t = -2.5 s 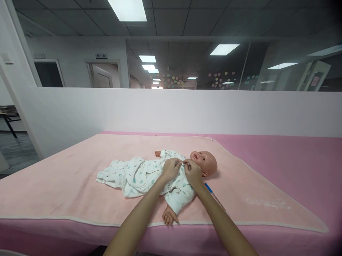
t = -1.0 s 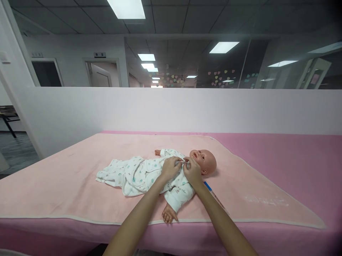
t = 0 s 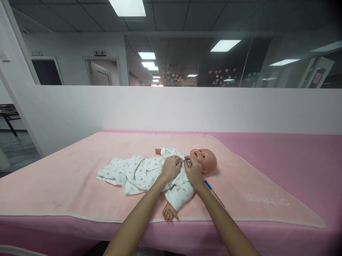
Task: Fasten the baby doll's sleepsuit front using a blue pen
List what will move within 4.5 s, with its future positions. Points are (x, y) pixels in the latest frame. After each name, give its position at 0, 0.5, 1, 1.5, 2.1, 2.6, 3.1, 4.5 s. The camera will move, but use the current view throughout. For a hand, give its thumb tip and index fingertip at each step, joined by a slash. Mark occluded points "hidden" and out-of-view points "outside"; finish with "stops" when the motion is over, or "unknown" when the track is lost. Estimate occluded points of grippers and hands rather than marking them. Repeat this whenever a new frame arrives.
left hand: (182, 161)/(184, 162) (181, 161)/(184, 161) (181, 160)/(184, 161) (180, 161)/(184, 161) (179, 161)/(184, 161) (178, 161)/(183, 162) (179, 161)/(184, 161) (174, 168)/(176, 160)

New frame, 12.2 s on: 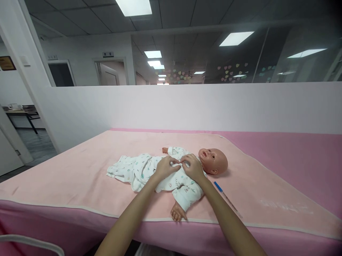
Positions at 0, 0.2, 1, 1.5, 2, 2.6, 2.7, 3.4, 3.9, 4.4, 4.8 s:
left hand: (180, 167)/(180, 163) (178, 170)/(179, 162) (170, 173)/(172, 165) (168, 168)/(171, 165) (166, 168)/(171, 164) (166, 169)/(170, 167) stops
right hand: (185, 163)/(181, 164) (184, 162)/(181, 163) (174, 166)/(174, 166) stops

